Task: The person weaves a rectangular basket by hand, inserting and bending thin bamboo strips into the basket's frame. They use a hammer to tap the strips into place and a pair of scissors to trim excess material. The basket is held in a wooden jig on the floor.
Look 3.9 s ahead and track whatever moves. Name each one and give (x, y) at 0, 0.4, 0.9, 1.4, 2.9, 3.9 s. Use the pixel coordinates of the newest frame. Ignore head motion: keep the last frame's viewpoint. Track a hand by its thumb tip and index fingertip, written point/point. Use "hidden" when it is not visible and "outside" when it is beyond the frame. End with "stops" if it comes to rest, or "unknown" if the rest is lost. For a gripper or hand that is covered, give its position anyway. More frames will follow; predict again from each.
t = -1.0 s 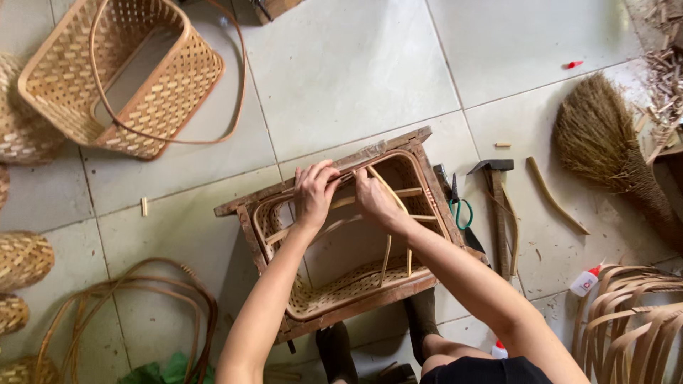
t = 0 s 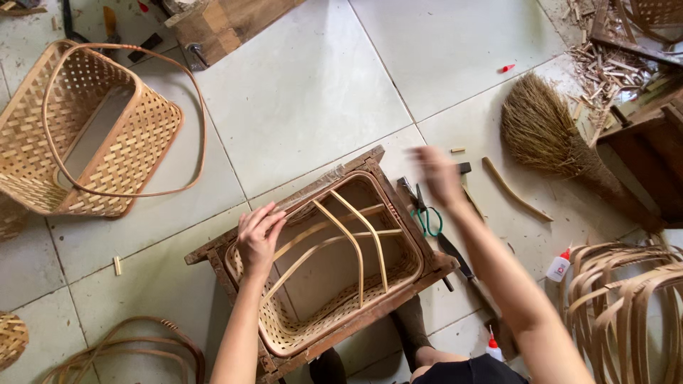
bent bamboo strip: (475, 207) (478, 225) (466, 182) (330, 265) (318, 268) (318, 268)
bent bamboo strip: (512, 194) (512, 194) (512, 194) (512, 194) (512, 194) (303, 250)
left hand: (286, 216)/(283, 211) (289, 215)/(285, 209) (292, 209)/(287, 205) (293, 207)/(288, 204) (273, 217)/(276, 212) (268, 220)/(266, 216)
right hand: (417, 156)/(410, 149) (465, 191)/(465, 180) (456, 137)/(450, 123) (315, 207)/(317, 199) (369, 176)/(358, 174) (295, 216)/(289, 211)

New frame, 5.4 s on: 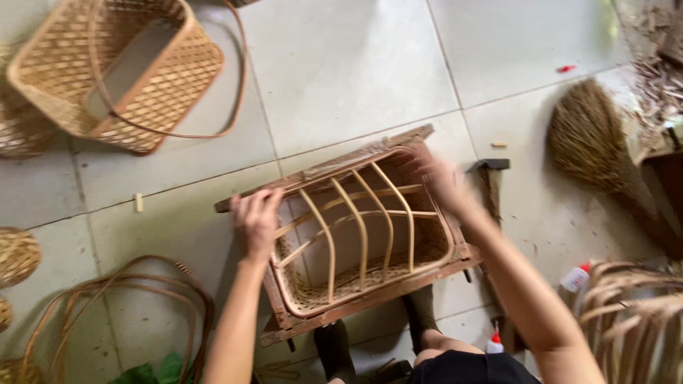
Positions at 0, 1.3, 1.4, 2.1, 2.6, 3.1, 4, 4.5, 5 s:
hammer with wooden handle: (492, 192) (290, 190) (284, 191) (335, 182) (406, 157) (464, 184) (428, 291) (516, 186) (484, 199)
left hand: (270, 202)/(279, 190) (259, 209)/(242, 218) (260, 209)/(247, 214) (263, 205)/(266, 178) (260, 205)/(278, 180) (261, 209)/(275, 181) (264, 207)/(275, 180) (188, 154)/(162, 141) (155, 126)/(92, 106)
right hand: (414, 164)/(404, 158) (317, 203)/(303, 178) (318, 204)/(303, 179) (362, 202)/(351, 174) (422, 182)/(415, 158) (474, 214)/(477, 190) (454, 316)/(441, 284) (505, 217)/(517, 210) (476, 210)/(490, 197)

